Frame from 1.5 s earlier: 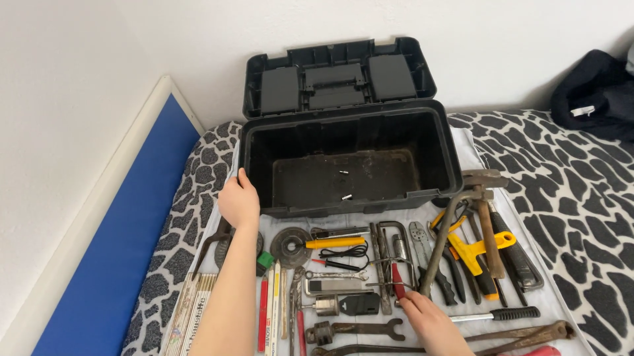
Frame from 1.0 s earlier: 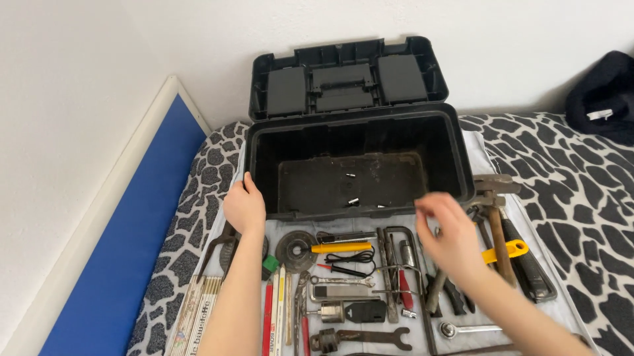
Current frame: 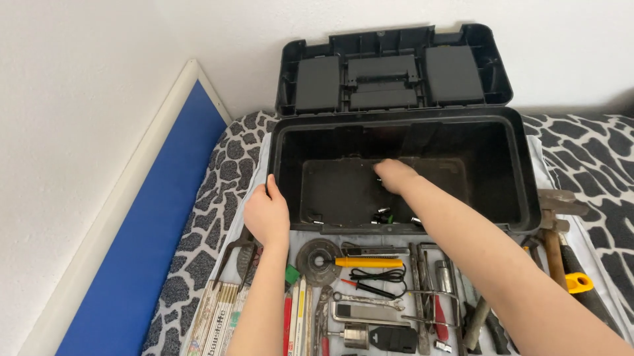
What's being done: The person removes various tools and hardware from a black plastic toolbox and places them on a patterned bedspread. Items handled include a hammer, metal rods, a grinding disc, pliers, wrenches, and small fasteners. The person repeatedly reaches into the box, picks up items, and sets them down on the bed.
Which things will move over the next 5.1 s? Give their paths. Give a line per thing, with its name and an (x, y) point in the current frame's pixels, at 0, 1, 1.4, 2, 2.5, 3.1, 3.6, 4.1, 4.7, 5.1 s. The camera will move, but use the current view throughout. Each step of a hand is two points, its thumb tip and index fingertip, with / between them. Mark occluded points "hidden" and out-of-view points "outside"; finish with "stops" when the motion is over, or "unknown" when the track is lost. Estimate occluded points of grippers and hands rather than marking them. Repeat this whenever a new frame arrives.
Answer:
slim chrome socket: (379, 179) (450, 285) (449, 345) (450, 355) stops
medium chrome socket: (383, 210) (383, 210) (383, 210) (383, 210) (383, 210) (383, 210) (380, 210) (423, 234) outside (447, 355)
left hand: (270, 178)/(277, 202) (271, 172)/(276, 200) (269, 172)/(276, 198) (268, 174)/(275, 200) (270, 186)/(276, 208) (265, 190)/(275, 214) (265, 190)/(275, 211) (270, 180)/(277, 202) stops
right hand: (387, 184)/(385, 178) (451, 324)/(442, 314) outside/(452, 347) (455, 350)/(460, 345) (446, 198)/(442, 189) (386, 205)/(381, 206) (389, 209)/(386, 205) (428, 243)/(420, 230) outside outside

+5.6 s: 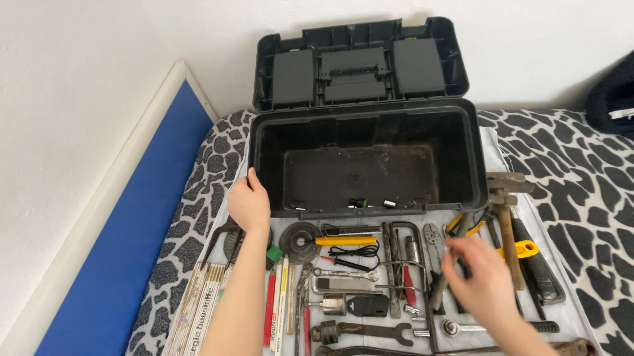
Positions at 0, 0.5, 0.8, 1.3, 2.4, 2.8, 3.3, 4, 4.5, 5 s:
wide chrome socket: (389, 204) (389, 204) (389, 205) (388, 204) outside hidden hidden hidden hidden hidden
stubby black and green driver: (359, 203) (359, 203) (359, 203) (359, 203) (359, 203) (359, 203) (359, 203) (359, 203) (356, 205) (348, 189)
right hand: (446, 256)/(444, 246) (397, 199)/(395, 191) (389, 209)/(390, 200) (391, 211)/(392, 202) outside (422, 352)/(424, 355) (416, 336)/(414, 319) (362, 201)/(364, 193) (362, 213)/(363, 202) (352, 205)/(350, 185)

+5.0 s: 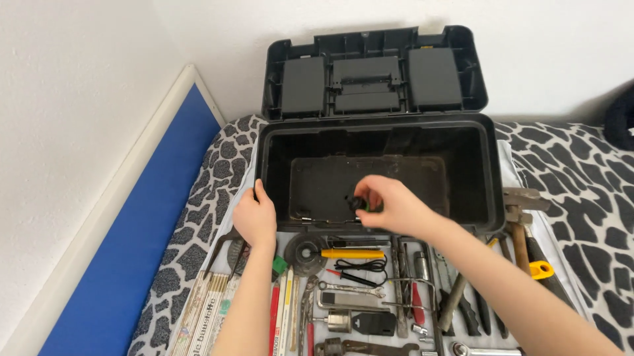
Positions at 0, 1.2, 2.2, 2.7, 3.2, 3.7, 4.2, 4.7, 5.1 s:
stubby black and green driver: (359, 204) hidden hidden hidden hidden hidden hidden outside outside
small chrome socket: hidden hidden hidden hidden (351, 217) (360, 194) (448, 260) (509, 353) outside
right hand: (361, 217)/(359, 196) outside (352, 220)/(354, 214) (352, 222)/(355, 213) (350, 221)/(353, 213) (363, 190)/(358, 191) (446, 262)/(433, 250) outside/(495, 349) outside

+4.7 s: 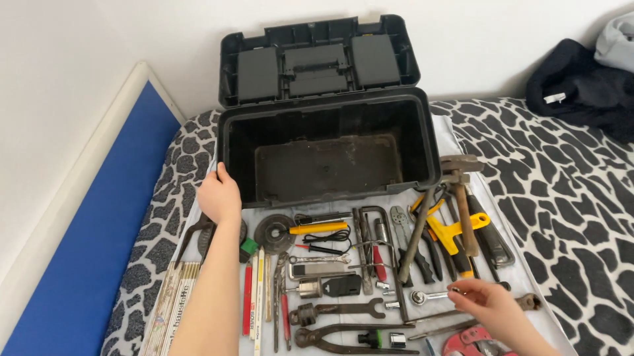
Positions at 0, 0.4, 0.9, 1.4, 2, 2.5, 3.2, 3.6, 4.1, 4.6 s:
small chrome socket: (456, 290) (435, 312) (423, 312) stops
long chrome socket adapter: (343, 193) (343, 193) (343, 193) (343, 193) (343, 193) (338, 193) (345, 197) (339, 178) (420, 256) (441, 309)
left hand: (219, 165)/(228, 186) (218, 165)/(227, 186) (218, 166)/(227, 185) (217, 181)/(226, 196) (217, 182)/(225, 193) (216, 179)/(224, 189) (217, 178)/(225, 189) (218, 176)/(227, 194) (218, 167)/(227, 191) (216, 167)/(225, 192)
right hand: (451, 296)/(447, 292) (430, 320)/(434, 310) (427, 311)/(424, 300) (398, 175)/(391, 167) (350, 196)/(343, 196) (347, 199)/(342, 201) (355, 201)/(348, 200) (346, 186)/(342, 181) (424, 265)/(411, 261) (451, 315)/(436, 313)

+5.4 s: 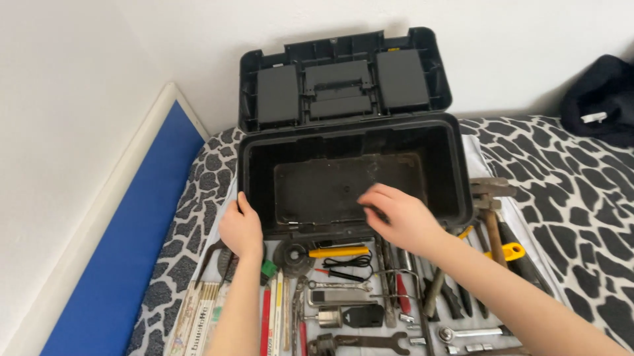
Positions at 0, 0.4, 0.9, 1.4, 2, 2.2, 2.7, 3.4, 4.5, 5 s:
tiny chrome socket: (292, 223) (292, 223) (282, 224) (279, 218) (295, 206) (354, 227) (497, 325) (501, 346) stops
left hand: (242, 196)/(248, 213) (239, 200)/(247, 213) (238, 199)/(246, 209) (238, 201)/(246, 211) (242, 195)/(247, 206) (241, 194)/(246, 209) (239, 190)/(246, 216) (239, 190)/(248, 215) (245, 177)/(248, 192) (247, 175)/(240, 171)
right hand: (366, 211)/(361, 204) (307, 216)/(303, 217) (292, 222)/(288, 226) (292, 220)/(289, 225) (298, 211)/(293, 206) (358, 229)/(355, 227) (496, 329)/(494, 324) (497, 308)/(497, 307) (452, 196)/(455, 183) (449, 190)/(455, 178)

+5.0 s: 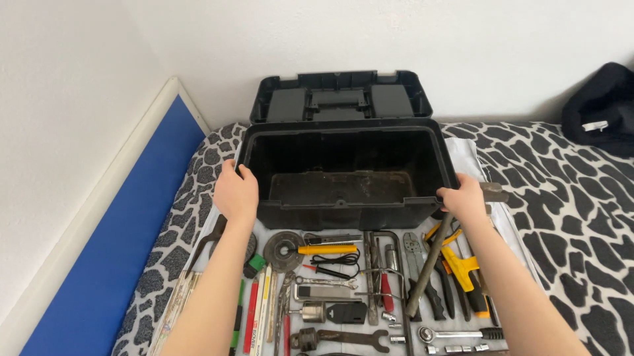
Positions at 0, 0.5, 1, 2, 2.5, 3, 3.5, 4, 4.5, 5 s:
bent metal rod: (433, 253) (433, 253) (433, 253) (433, 257) (442, 249) (475, 189) (351, 179) (327, 204) hidden hidden
left hand: (240, 169)/(235, 165) (334, 215)/(325, 198) (322, 202)/(325, 194) (291, 181)/(289, 184) (290, 184)/(288, 189) (266, 165)/(266, 158) (238, 175)/(238, 167) (236, 177)/(237, 170) stops
right hand: (440, 192)/(447, 180) (373, 212)/(380, 200) (379, 202)/(385, 199) (431, 248)/(439, 266) (429, 252)/(440, 266) (471, 224)/(478, 234) (351, 184)/(357, 179) (320, 210)/(323, 207) (331, 225)/(330, 221) (315, 201)/(313, 201)

